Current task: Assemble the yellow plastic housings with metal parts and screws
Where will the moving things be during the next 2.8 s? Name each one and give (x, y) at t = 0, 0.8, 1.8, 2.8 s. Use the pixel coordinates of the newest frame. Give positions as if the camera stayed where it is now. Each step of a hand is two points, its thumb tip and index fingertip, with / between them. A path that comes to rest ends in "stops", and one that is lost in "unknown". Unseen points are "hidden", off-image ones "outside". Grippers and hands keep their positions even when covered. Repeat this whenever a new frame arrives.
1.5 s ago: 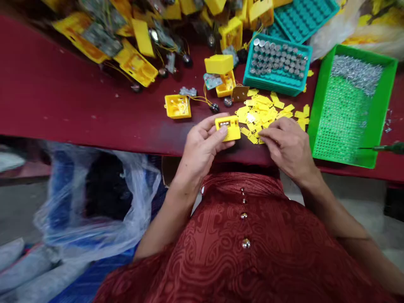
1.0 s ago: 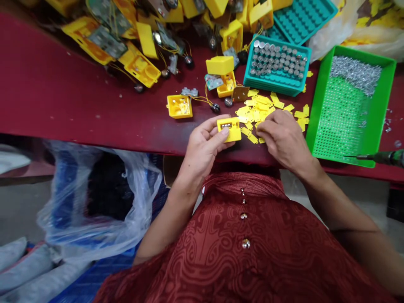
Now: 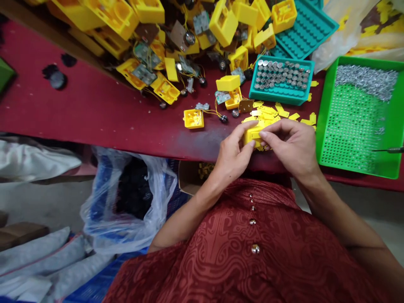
yellow plastic housing: (255, 134) (251, 143) (287, 150) (290, 148)
small yellow battery cover: (256, 132) (253, 141) (289, 148) (292, 147)
grey electric screwdriver: (398, 150) (398, 150) outside outside
left hand: (256, 143)/(258, 125) (255, 140)/(253, 132) (299, 158)/(288, 141) (303, 156)/(289, 139)
right hand: (259, 133)/(259, 135) (253, 136)/(251, 131) (397, 132)/(381, 125) outside

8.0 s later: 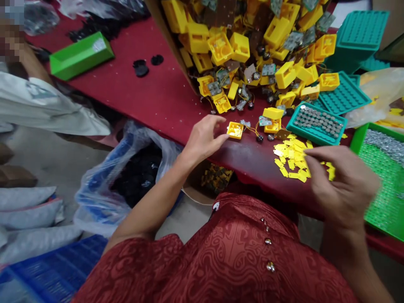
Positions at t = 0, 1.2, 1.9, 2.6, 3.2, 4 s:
yellow plastic housing: (235, 130) (243, 151) (242, 153) (220, 148) (216, 144) (208, 133)
grey wired circuit board: (245, 124) (255, 144) (257, 147) (235, 139) (229, 137) (225, 125)
small round black speaker: (259, 139) hidden (268, 159) (255, 136) (254, 137) (244, 142)
yellow plastic housing with wired board: (273, 125) (273, 125) (273, 125) hidden hidden (265, 134)
left hand: (226, 136)/(226, 123) (239, 141)/(255, 150) (238, 147)/(250, 152) (219, 136)/(232, 147) (213, 132)/(227, 142) (205, 119)/(221, 130)
right hand: (294, 156)/(291, 156) (270, 149)/(265, 145) (268, 156)/(260, 155) (261, 133)/(253, 126) (254, 140)/(254, 137) (251, 140)/(255, 142)

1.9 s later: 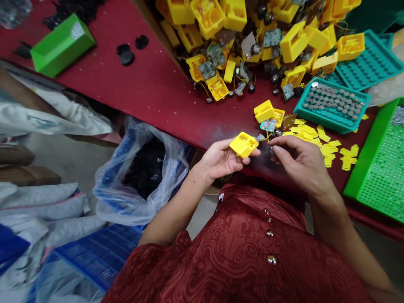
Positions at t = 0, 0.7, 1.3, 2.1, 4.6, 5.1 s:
yellow plastic housing: (244, 145) (219, 141) (214, 137) (204, 125) (263, 114) (260, 128)
grey wired circuit board: (260, 137) (234, 130) (228, 129) (222, 116) hidden hidden
small round black speaker: (273, 151) (258, 124) (257, 126) (246, 133) hidden hidden
yellow plastic housing with wired board: (276, 118) hidden hidden (269, 122) (277, 121) (280, 121)
left hand: (239, 138)/(253, 144) (217, 128)/(232, 139) (210, 123)/(226, 134) (198, 109)/(219, 121) (261, 129)/(267, 101) (261, 135)/(266, 112)
right hand: (273, 148)/(264, 146) (265, 121)/(256, 114) (257, 129)/(257, 126) (253, 130)/(259, 132) unknown

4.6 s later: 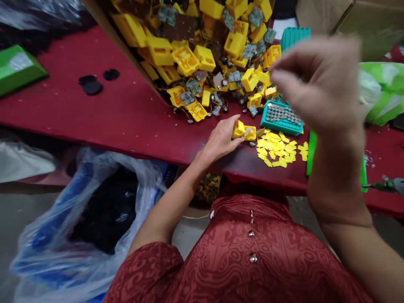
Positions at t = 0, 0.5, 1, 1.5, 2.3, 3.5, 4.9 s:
yellow plastic housing: (239, 129) (238, 139) (231, 143) (234, 146) (233, 147) (227, 152) (227, 148)
grey wired circuit board: hidden hidden (246, 144) (242, 141) hidden (240, 150) (236, 148)
yellow plastic housing with wired board: (250, 133) (252, 132) (255, 120) (243, 118) stops
left hand: (239, 140)/(239, 118) (241, 145)/(241, 126) (223, 134)/(241, 136) (239, 144)/(235, 135) (241, 151)/(231, 136) (239, 153)/(225, 140) (233, 140)/(223, 138)

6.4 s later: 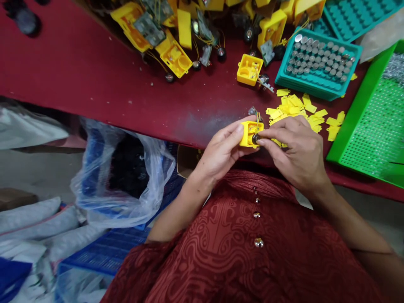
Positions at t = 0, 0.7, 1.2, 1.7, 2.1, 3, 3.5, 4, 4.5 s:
yellow plastic housing: (251, 135) (249, 134) (253, 139) (260, 155) (240, 137) (250, 145) (252, 143) (251, 140) (254, 138)
grey wired circuit board: (254, 113) (255, 112) (263, 116) (288, 128) (246, 154) (256, 147) (253, 149) (255, 145) (258, 143)
small round black speaker: (256, 139) hidden hidden (261, 162) (246, 141) hidden hidden hidden hidden
left hand: (249, 124)/(256, 119) (267, 136)/(257, 120) (277, 141)/(262, 125) (283, 146)/(274, 141) (240, 139)/(247, 120) (250, 156)/(255, 127) (262, 158)/(259, 125) (264, 158)/(262, 123) (266, 157)/(264, 120)
right hand: (259, 137)/(253, 137) (269, 140)/(266, 129) (290, 132)/(288, 122) (281, 129)/(280, 126) (253, 156)/(248, 156) (267, 146)/(261, 149) (262, 148)/(257, 151) (264, 144)/(260, 144) (269, 142)/(263, 144)

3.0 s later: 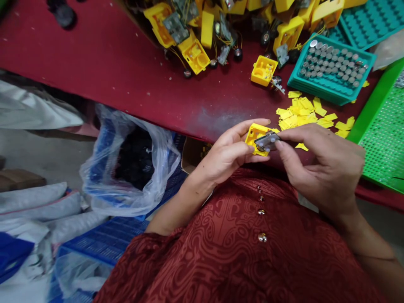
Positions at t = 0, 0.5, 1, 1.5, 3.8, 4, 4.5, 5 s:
yellow plastic housing: (260, 140) (262, 138) (262, 136) (265, 134) (303, 144) (310, 148) stops
grey wired circuit board: (267, 141) (263, 144) (265, 140) (268, 139) (302, 145) (310, 149) stops
left hand: (261, 150)/(267, 123) (271, 153)/(270, 121) (273, 153)/(273, 120) (275, 153)/(275, 118) (324, 149)/(304, 135) (334, 153)/(312, 139) (331, 148)/(312, 141) (330, 149)/(313, 140)

